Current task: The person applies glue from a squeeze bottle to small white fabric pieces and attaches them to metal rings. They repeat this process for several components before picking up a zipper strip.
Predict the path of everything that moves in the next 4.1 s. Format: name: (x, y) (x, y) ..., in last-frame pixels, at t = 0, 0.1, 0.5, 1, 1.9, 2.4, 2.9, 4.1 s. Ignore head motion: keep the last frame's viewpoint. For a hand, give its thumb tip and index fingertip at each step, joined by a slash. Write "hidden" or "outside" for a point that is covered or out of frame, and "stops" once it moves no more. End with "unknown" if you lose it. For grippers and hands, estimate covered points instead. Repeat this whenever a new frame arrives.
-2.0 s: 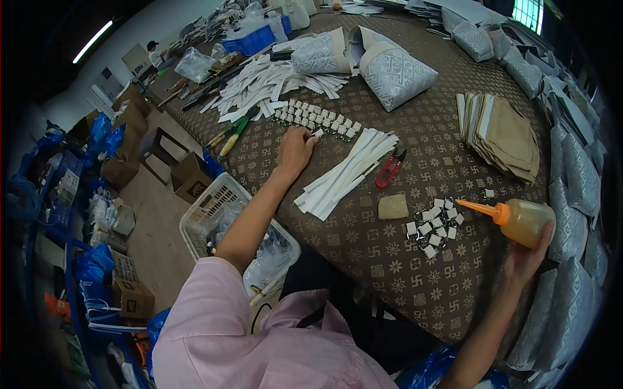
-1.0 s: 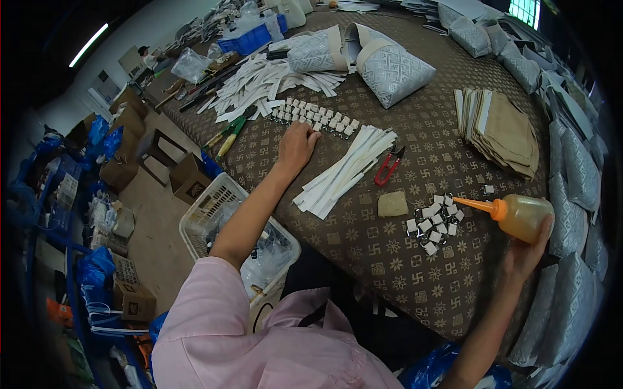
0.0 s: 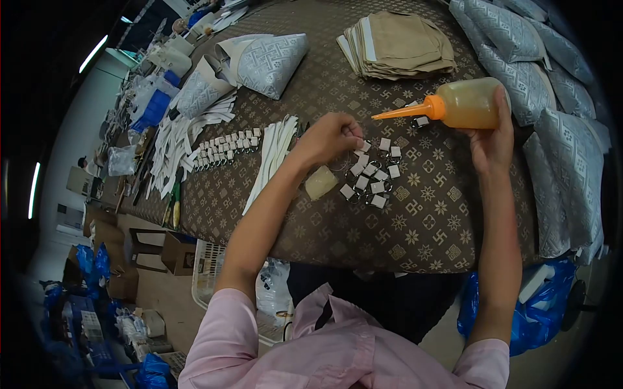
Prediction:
glue squeeze bottle with orange nozzle: (465, 104) (464, 104) (451, 116) (438, 123) (439, 124) (456, 111) stops
white fabric tab with metal ring: (365, 146) (351, 144) (342, 147) (345, 158) (346, 148) (351, 131) (349, 130) (232, 162)
left hand: (360, 145)/(357, 141) (346, 145)/(341, 142) (335, 142)/(330, 141) (338, 152)/(335, 152) (339, 143)/(336, 142) (345, 140)/(334, 132) (343, 139)/(334, 132) (232, 163)/(230, 166)
right hand: (498, 91)/(479, 85) (496, 91)/(476, 86) (482, 95)/(470, 83) (464, 108)/(469, 80) (467, 103)/(462, 80) (489, 93)/(474, 86) stops

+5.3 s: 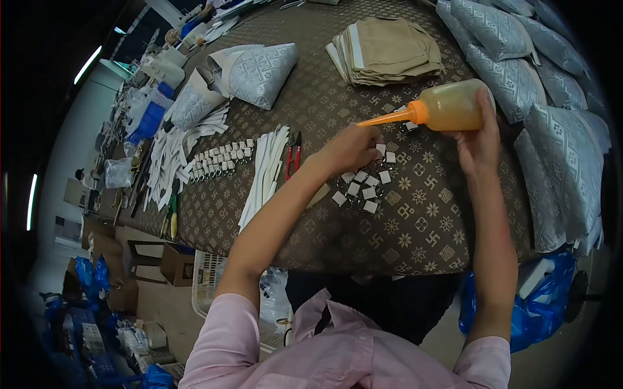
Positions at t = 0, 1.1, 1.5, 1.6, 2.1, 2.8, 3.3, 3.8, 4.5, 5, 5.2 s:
glue squeeze bottle with orange nozzle: (450, 106) (447, 109) (446, 113) (441, 117) (428, 126) (425, 131) (441, 114) (442, 112) (443, 115) (450, 110) (449, 112)
white fabric tab with metal ring: (380, 150) (337, 144) (333, 150) (336, 154) (341, 168) (341, 165) (338, 142) (339, 141) (339, 141) (227, 155) (231, 178)
left hand: (380, 152)/(376, 143) (334, 144)/(330, 139) (330, 151)/(334, 151) (332, 154)/(336, 152) (335, 165)/(337, 169) (332, 163)/(335, 165) (333, 148)/(328, 139) (333, 148)/(327, 141) (333, 149)/(327, 141) (227, 158)/(225, 155) (226, 181)/(227, 181)
right hand: (482, 91)/(463, 89) (481, 91)/(463, 87) (478, 91)/(463, 83) (472, 93)/(459, 80) (450, 105)/(453, 79) (450, 108)/(449, 79) (472, 95)/(457, 92) (473, 93)/(458, 91) (475, 96)/(460, 89) stops

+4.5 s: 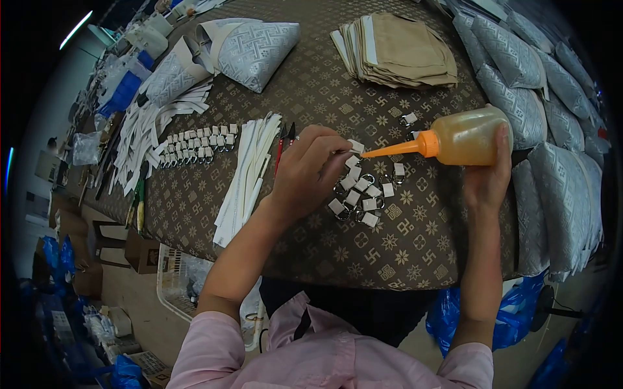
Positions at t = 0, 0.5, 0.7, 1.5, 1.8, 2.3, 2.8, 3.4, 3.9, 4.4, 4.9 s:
white fabric tab with metal ring: (355, 147) (208, 144) (208, 170) (215, 156) (216, 153) hidden hidden hidden hidden hidden hidden
left hand: (347, 155)/(344, 147) (209, 147)/(207, 144) (204, 173)/(204, 172) (217, 166)/(215, 166) (216, 164)/(214, 162) (303, 160)/(301, 155) (364, 162)/(364, 156) (354, 155)/(352, 147) (343, 154)/(340, 155) (346, 156)/(344, 159) (349, 151)/(348, 151)
right hand: (504, 128)/(486, 115) (509, 127)/(488, 110) (505, 127)/(486, 110) (503, 125)/(484, 111) (502, 124)/(484, 111) (504, 124)/(481, 114) (512, 126)/(491, 115) (508, 124)/(488, 113) (497, 133)/(491, 108) (492, 135)/(489, 108) (504, 127)/(489, 108)

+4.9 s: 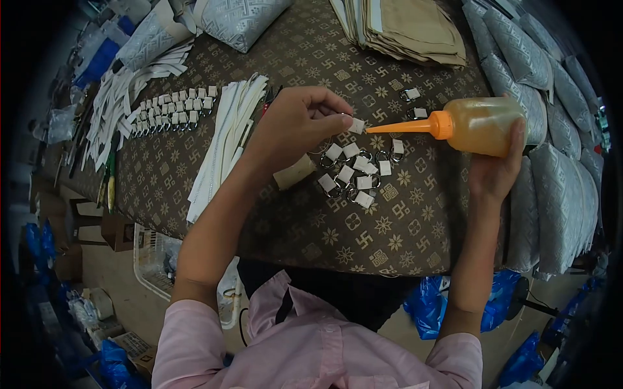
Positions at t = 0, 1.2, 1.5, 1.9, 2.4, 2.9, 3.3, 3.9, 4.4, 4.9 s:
white fabric tab with metal ring: (356, 125) (359, 128) (368, 117) (369, 117) (369, 115) (364, 109) (196, 83) (207, 120) (202, 119) hidden
left hand: (350, 121)/(347, 122) (354, 121)/(349, 120) (358, 124)/(352, 113) (355, 123)/(353, 116) (354, 123)/(353, 116) (352, 118)/(350, 111) (192, 94)/(184, 96) (199, 128)/(197, 132) (201, 129)/(199, 131) (212, 125)/(209, 124)

